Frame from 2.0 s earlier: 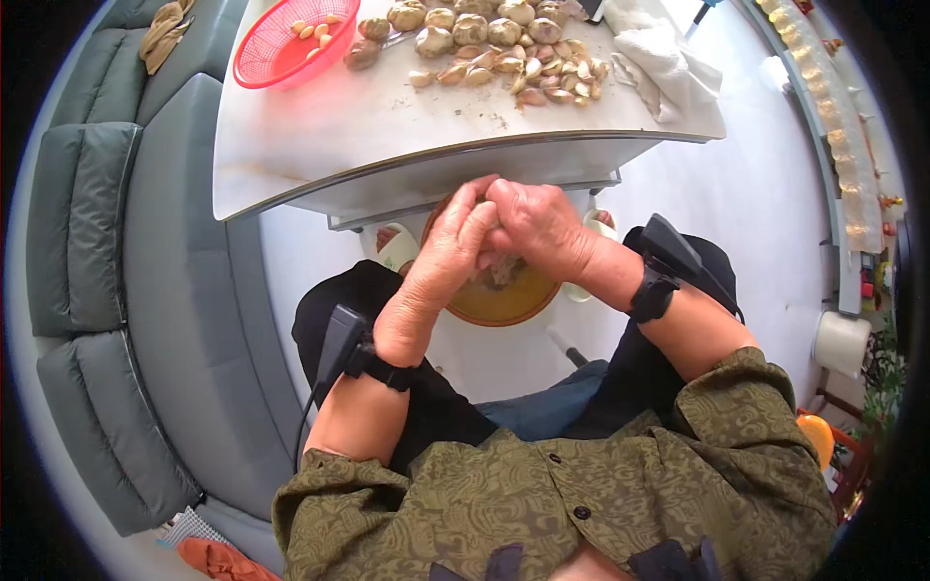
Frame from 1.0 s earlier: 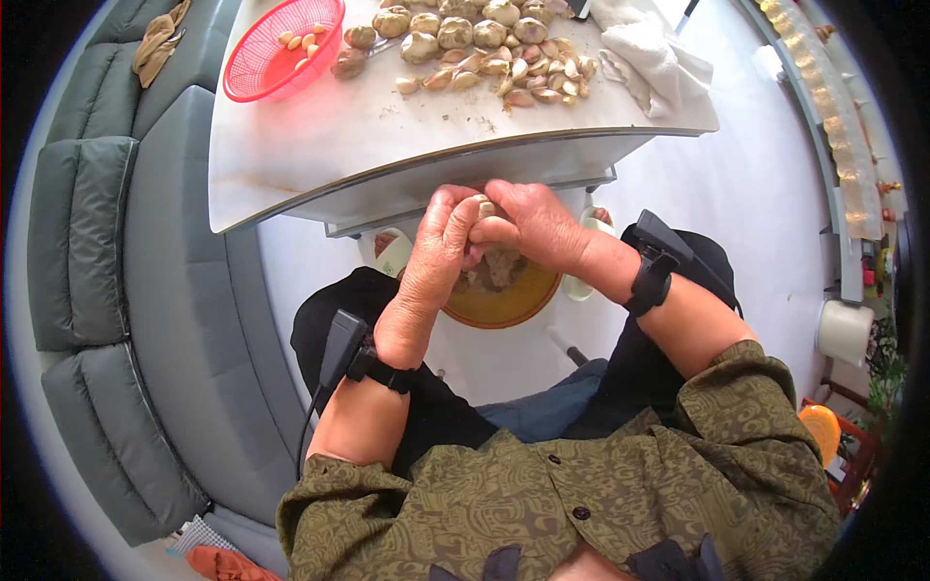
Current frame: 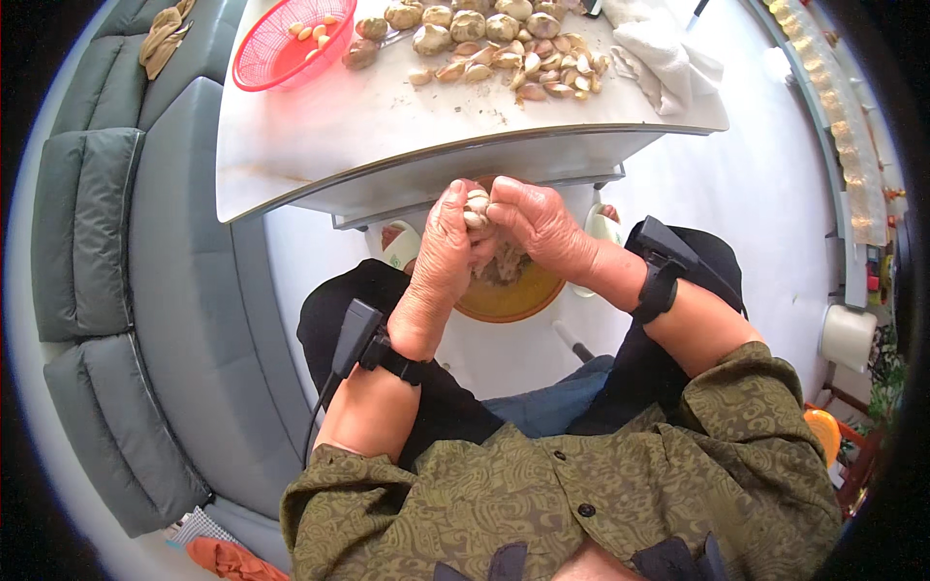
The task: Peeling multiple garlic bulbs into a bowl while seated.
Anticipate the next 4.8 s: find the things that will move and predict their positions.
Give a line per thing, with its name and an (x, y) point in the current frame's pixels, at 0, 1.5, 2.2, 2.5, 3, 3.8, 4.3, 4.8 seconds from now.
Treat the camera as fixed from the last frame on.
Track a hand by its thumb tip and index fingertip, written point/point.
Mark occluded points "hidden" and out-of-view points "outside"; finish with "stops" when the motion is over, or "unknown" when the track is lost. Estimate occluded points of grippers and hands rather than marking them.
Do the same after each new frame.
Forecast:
pale garlic bulb: (477, 209) (476, 209) (499, 188) (499, 196) (503, 191) (497, 201) (480, 198) (493, 209)
left hand: (454, 178)/(482, 202) (457, 178)/(483, 216) (495, 192)/(505, 157) (502, 210)/(504, 164) (501, 196)/(495, 183) (495, 187)/(491, 187) (457, 170)/(485, 188) (488, 187)/(495, 208)
right hand: (491, 210)/(504, 213) (505, 241)/(502, 217) (500, 201)/(499, 175) (504, 199)/(494, 187) (510, 204)/(509, 171) (501, 209)/(506, 203) (513, 186)/(502, 191) (487, 214)/(512, 203)

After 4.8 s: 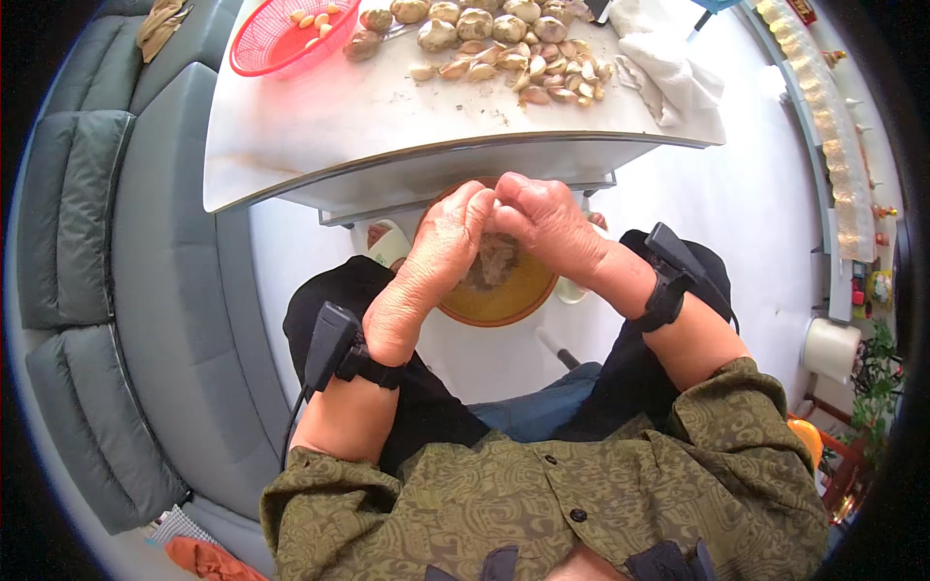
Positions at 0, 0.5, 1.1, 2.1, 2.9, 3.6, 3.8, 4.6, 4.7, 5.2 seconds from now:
left hand: (483, 190)/(487, 212) (491, 219)/(483, 218) (471, 182)/(485, 226) (470, 188)/(473, 223) (465, 181)/(481, 229) (478, 184)/(486, 231) (479, 177)/(494, 222) (462, 176)/(484, 206) (458, 170)/(484, 210) (458, 165)/(477, 221)
right hand: (481, 217)/(506, 207) (493, 221)/(503, 221) (496, 213)/(498, 202) (485, 222)/(497, 214) (482, 225)/(491, 208) (491, 204)/(507, 197) (488, 208)/(508, 196) (480, 210)/(491, 202) (487, 197)/(500, 191) (479, 210)/(493, 207)

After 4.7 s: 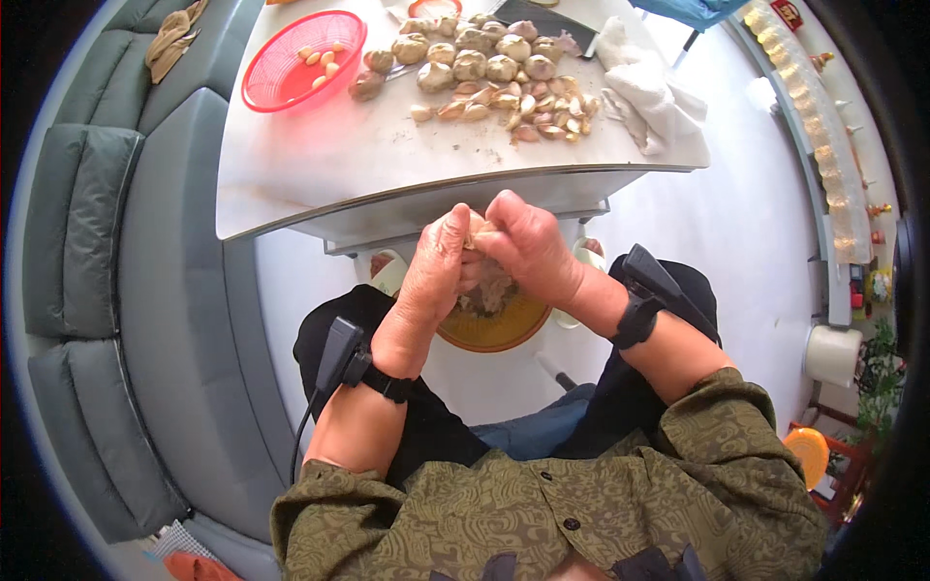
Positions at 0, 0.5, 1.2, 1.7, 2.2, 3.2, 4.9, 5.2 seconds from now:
pale garlic bulb: (474, 234) (477, 240) (492, 233) (484, 249) (501, 232) (498, 240) (484, 231) (452, 224)
left hand: (458, 205)/(482, 241) (458, 200)/(476, 252) (489, 227)/(508, 248) (483, 234)/(485, 263) (489, 232)/(498, 255) (489, 237)/(489, 242) (473, 208)/(477, 217) (438, 197)/(468, 207)
right hand: (484, 229)/(497, 224) (477, 242)/(491, 238) (488, 229)/(494, 224) (485, 247)/(493, 235) (503, 209)/(502, 224) (484, 251)/(495, 234) (492, 218)/(496, 215) (497, 216)/(499, 215)

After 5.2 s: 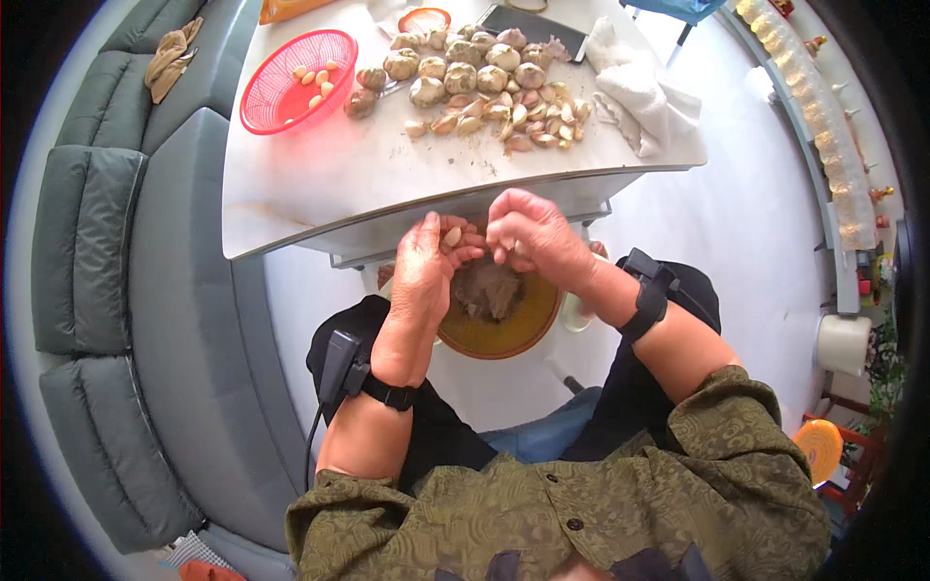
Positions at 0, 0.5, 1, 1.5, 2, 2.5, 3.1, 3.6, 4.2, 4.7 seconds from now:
pinkish-white garlic bulb: (530, 76) (530, 76) (530, 76) (526, 75) (526, 60) (467, 231) (478, 237) (484, 244) stops
left hand: (438, 211)/(468, 220) (461, 225)/(489, 222) (483, 243)/(500, 253) unknown
right hand: (496, 228)/(499, 226) (511, 205)/(511, 207) (571, 62)/(573, 59) (536, 81)/(538, 69) (535, 92)/(536, 68) (488, 239)/(482, 224) (493, 232)/(494, 234) (490, 257)/(498, 238) (505, 238)/(505, 233) (504, 239)/(501, 235)

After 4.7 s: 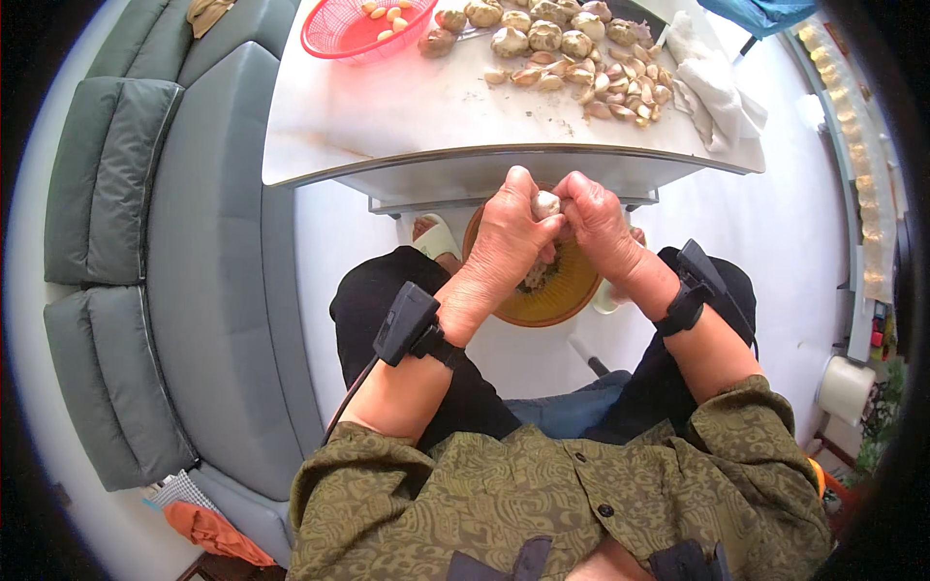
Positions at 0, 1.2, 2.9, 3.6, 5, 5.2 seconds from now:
pinkish-white garlic bulb: (546, 206) (497, 284) hidden hidden (560, 261) (544, 254)
left hand: (560, 218)/(532, 201) (494, 305)/(501, 276) (578, 294)/(583, 281) (570, 318)/(575, 300) (571, 277)/(574, 244) (560, 276)/(556, 253)
right hand: (564, 202)/(562, 198) (502, 306)/(504, 294) (579, 281)/(582, 271) (564, 307)/(561, 296) (589, 261)/(586, 253) (575, 256)/(574, 250)

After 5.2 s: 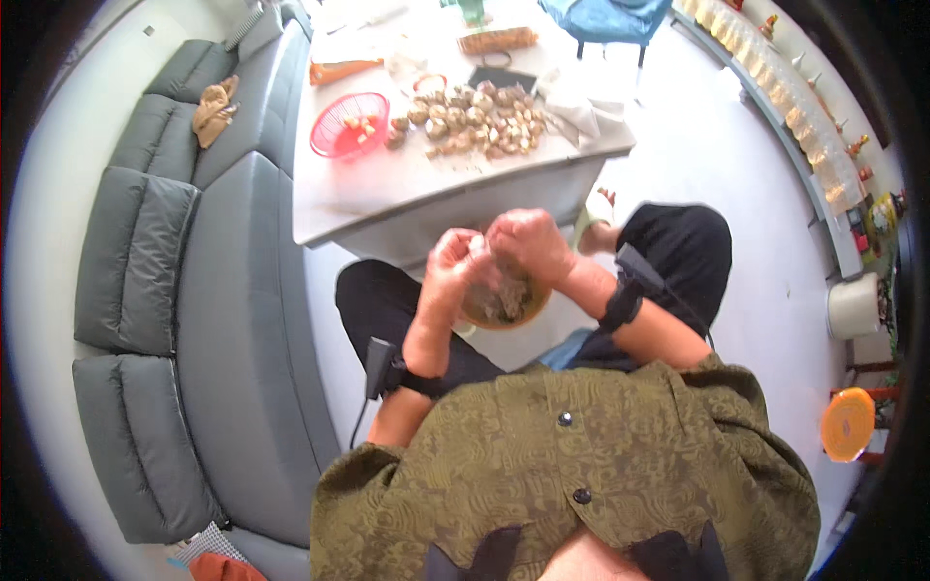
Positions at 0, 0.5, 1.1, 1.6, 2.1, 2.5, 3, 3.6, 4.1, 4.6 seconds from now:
pinkish-white garlic bulb: (478, 245) (482, 257) (491, 253) (482, 250) (475, 248) (472, 251) (469, 246) (482, 248) (490, 243) (493, 270)
left hand: (487, 251)/(484, 242) (485, 262)/(485, 246) (493, 260)/(489, 237) (491, 259)/(487, 236) (481, 252)/(484, 239) (466, 247)/(472, 236) (462, 243)/(471, 232) (493, 252)/(486, 244) (496, 250)/(484, 234) (483, 266)/(484, 260)
right hand: (495, 239)/(498, 240) (493, 252)/(500, 254) (504, 255)/(504, 248) (494, 249)/(497, 240) (494, 252)/(496, 241) (490, 234)/(494, 235) (502, 230)/(503, 228) (494, 236)/(498, 237) (494, 238)/(495, 238) (502, 262)/(493, 263)

